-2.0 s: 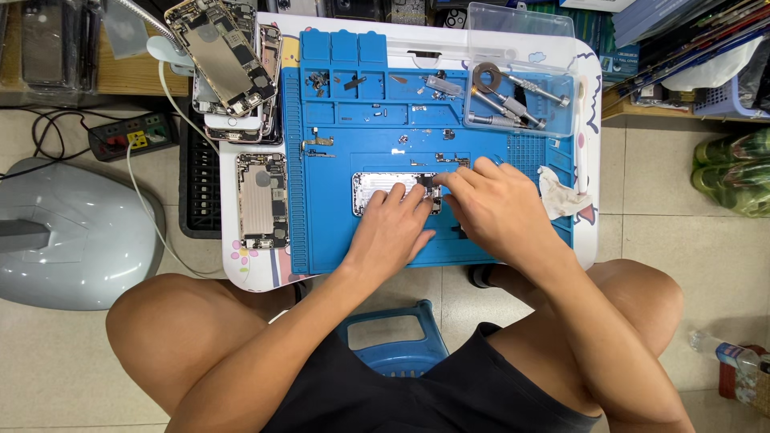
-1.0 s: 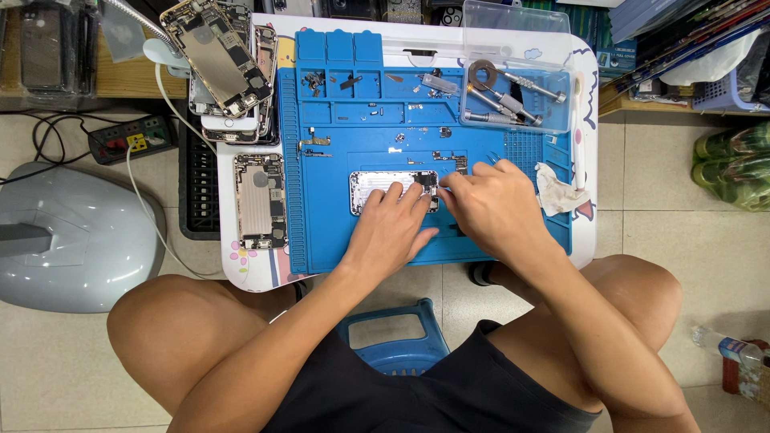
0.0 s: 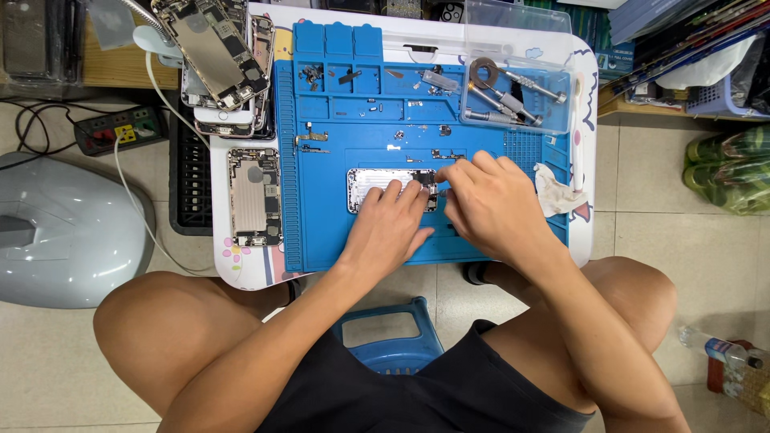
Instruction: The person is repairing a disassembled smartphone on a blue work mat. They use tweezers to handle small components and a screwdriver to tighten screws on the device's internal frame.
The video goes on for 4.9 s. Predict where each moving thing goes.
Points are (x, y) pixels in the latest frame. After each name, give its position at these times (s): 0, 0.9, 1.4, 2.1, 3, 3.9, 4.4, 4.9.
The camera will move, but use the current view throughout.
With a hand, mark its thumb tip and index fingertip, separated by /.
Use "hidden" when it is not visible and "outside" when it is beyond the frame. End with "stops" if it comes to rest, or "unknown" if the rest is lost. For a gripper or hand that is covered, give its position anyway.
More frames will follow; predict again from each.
blue precision screwdriver: (440, 184) (439, 187) (439, 186) (441, 187) (441, 184) (548, 106) (530, 98) (527, 102)
left hand: (430, 232)/(423, 194) (430, 230)/(423, 192) (432, 227)/(424, 188) (432, 226)/(425, 189) (432, 227)/(425, 189) (428, 225)/(431, 199) (429, 226)/(430, 201) (411, 203)/(401, 206)
right hand: (449, 190)/(445, 181) (440, 187)/(449, 186) (444, 192)/(443, 179) (449, 185)/(453, 185) (447, 184)/(447, 178) (547, 107)/(550, 94) (536, 106)/(531, 93) (522, 159)/(528, 160)

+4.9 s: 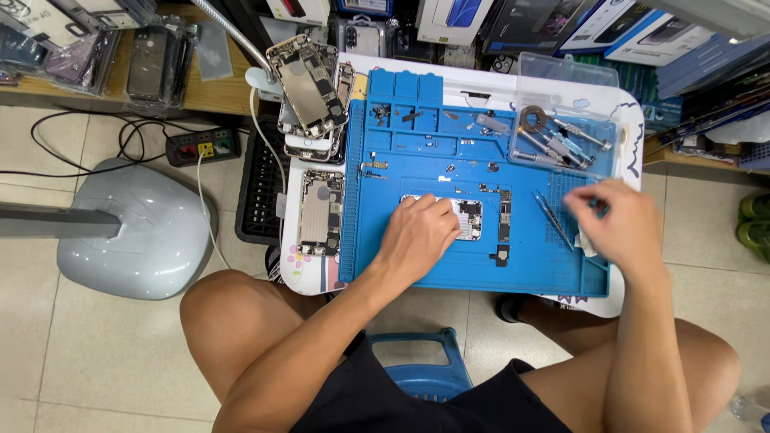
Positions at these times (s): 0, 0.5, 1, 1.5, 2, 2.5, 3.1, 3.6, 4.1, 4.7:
curved metal tweezers: (553, 220) (542, 212) (397, 128) (358, 129) (434, 174) outside outside (731, 210) (637, 224) (574, 226)
left hand: (457, 229)/(448, 231) (474, 223)/(467, 228) (508, 246)/(512, 249) (483, 223)/(472, 229) (473, 207)/(460, 230) (503, 224)/(508, 209) (504, 219)/(512, 211) (508, 224)/(515, 214) (503, 219)/(510, 207) (496, 213)/(503, 199)
right hand: (566, 198)/(571, 200) (543, 220)/(550, 217) (437, 148)/(439, 146) (426, 147)/(426, 142) (504, 200)/(495, 196) (562, 238)/(541, 235) (557, 230)/(550, 226) (546, 225)/(541, 223) (537, 232)/(536, 228) (526, 227)/(525, 221)

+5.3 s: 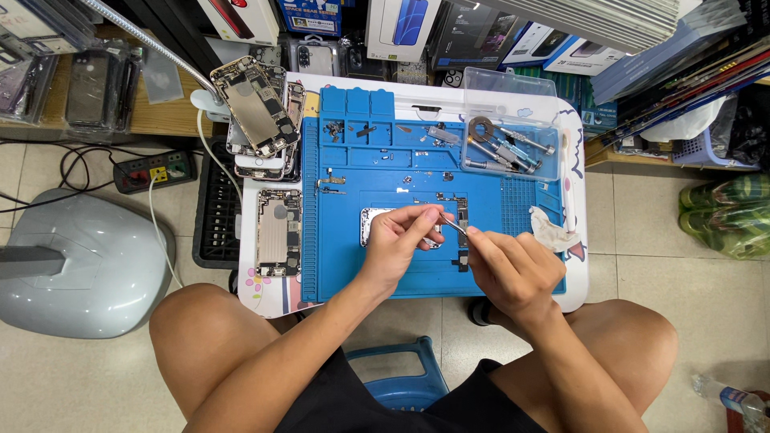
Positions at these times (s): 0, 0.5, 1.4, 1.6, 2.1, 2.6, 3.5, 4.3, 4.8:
curved metal tweezers: (458, 227) (460, 226) (447, 224) (446, 224) (446, 223) (468, 221) (451, 219) stops
left hand: (437, 211)/(443, 205) (440, 213)/(443, 207) (429, 229)/(432, 220) (429, 228)/(434, 221) (425, 230)/(434, 223) (419, 234)/(433, 223) (417, 235)/(430, 223) (436, 247)/(434, 222) (434, 245)/(434, 222)
right hand: (472, 232)/(470, 232) (474, 231)/(468, 230) (457, 241)/(448, 229) (457, 239)/(447, 228) (454, 242)/(448, 229) (469, 223)/(466, 217) (460, 221)/(455, 222) (462, 213)/(461, 216) (461, 214)/(461, 214)

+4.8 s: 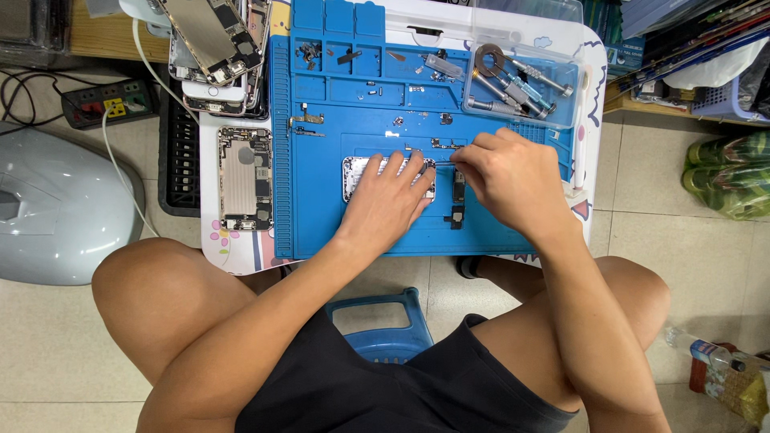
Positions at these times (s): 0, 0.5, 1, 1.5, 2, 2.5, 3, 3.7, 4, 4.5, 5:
silver phone housing: (389, 179) (389, 179) (389, 179) (389, 179) (389, 179) (389, 179) (389, 179) (427, 176) (419, 224) stops
curved metal tweezers: (446, 164) (443, 166) (443, 165) (441, 168) (440, 166) (450, 163) (466, 175) (494, 175) (476, 177) (453, 167) (438, 170)
left hand: (429, 199)/(429, 172) (431, 204)/(429, 172) (431, 203)/(428, 173) (432, 202)/(425, 172) (429, 203)/(424, 172) (432, 204)/(428, 173) (424, 203)/(429, 167) (455, 199)/(450, 141) (440, 197)/(438, 159) (413, 176)/(426, 164) (412, 176)/(426, 166)
right hand: (462, 164)/(462, 164) (461, 166)/(461, 168) (461, 165)/(459, 166) (457, 167)/(458, 171) (460, 168)/(457, 170) (465, 161)/(461, 162) (472, 176)/(469, 170) (471, 174)/(468, 167) (455, 183)/(452, 190) (457, 168)/(447, 163) (452, 173)/(444, 169)

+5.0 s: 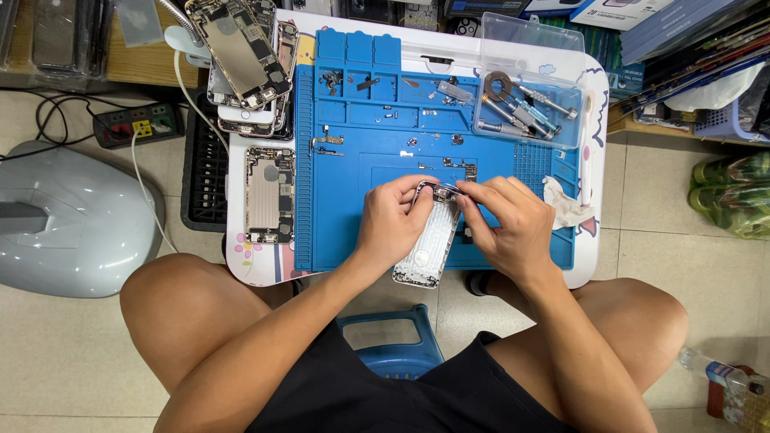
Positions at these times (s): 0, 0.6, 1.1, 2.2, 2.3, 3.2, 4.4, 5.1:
silver phone housing: (427, 238) (426, 239) (427, 238) (427, 235) (426, 236) (429, 240) (442, 237) (432, 211)
curved metal tweezers: (450, 189) (450, 190) (449, 190) (448, 191) (448, 191) (469, 198) (468, 190) (480, 181)
left hand: (425, 194)/(438, 185) (428, 195)/(439, 187) (427, 194)/(439, 185) (428, 190)/(443, 187) (430, 191)/(444, 185) (430, 191)/(441, 182) (444, 210)/(447, 187) (424, 188)/(434, 168)
right hand: (463, 192)/(455, 188) (462, 193)/(457, 189) (462, 195)/(456, 191) (460, 195)/(455, 192) (461, 193)/(458, 193) (457, 193)/(458, 190) (461, 192)/(459, 187) (475, 186)/(478, 175)

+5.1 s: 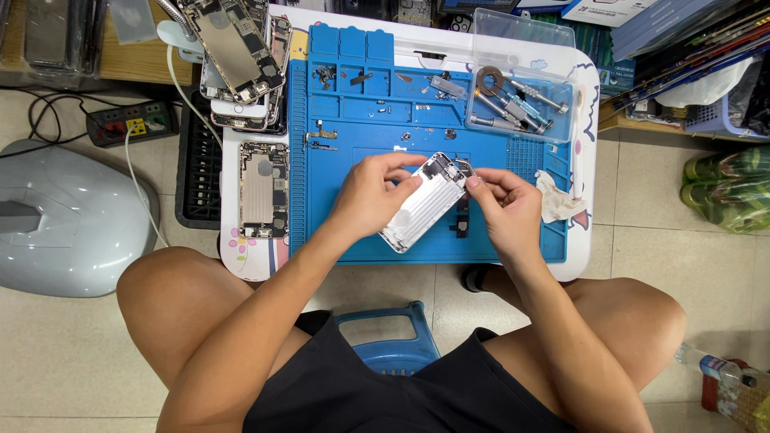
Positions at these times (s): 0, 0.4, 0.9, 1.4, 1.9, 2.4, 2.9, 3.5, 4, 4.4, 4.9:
silver phone housing: (423, 203) (403, 185) (415, 191) (401, 195) stops
curved metal tweezers: (472, 173) (524, 183) (516, 190) (521, 188) (521, 188) (521, 188) (521, 188) (521, 188) (515, 184) (511, 182) (476, 126)
small black speaker module: (461, 226) (461, 226) (461, 226) (461, 226) (461, 226) (461, 226) (460, 226) (455, 222) (444, 185) (412, 154) (389, 129)
left hand: (415, 180)/(426, 160) (400, 169)/(407, 163) (416, 175)/(422, 173) (412, 179)/(415, 179) (420, 196)/(418, 196) (412, 192)/(411, 193) (411, 191)/(413, 191) (440, 202)/(442, 201) (437, 195)/(442, 181) (408, 159)/(416, 145) (382, 126)/(391, 123)
right hand: (466, 179)/(470, 168) (517, 184)/(519, 176) (504, 205)/(505, 192) (469, 233)/(467, 220) (468, 237)/(470, 223) (470, 237)/(468, 223) (472, 238)/(467, 216) (471, 219)/(464, 213) (494, 178)/(494, 169) (518, 195)/(522, 187) (469, 117)/(466, 116)

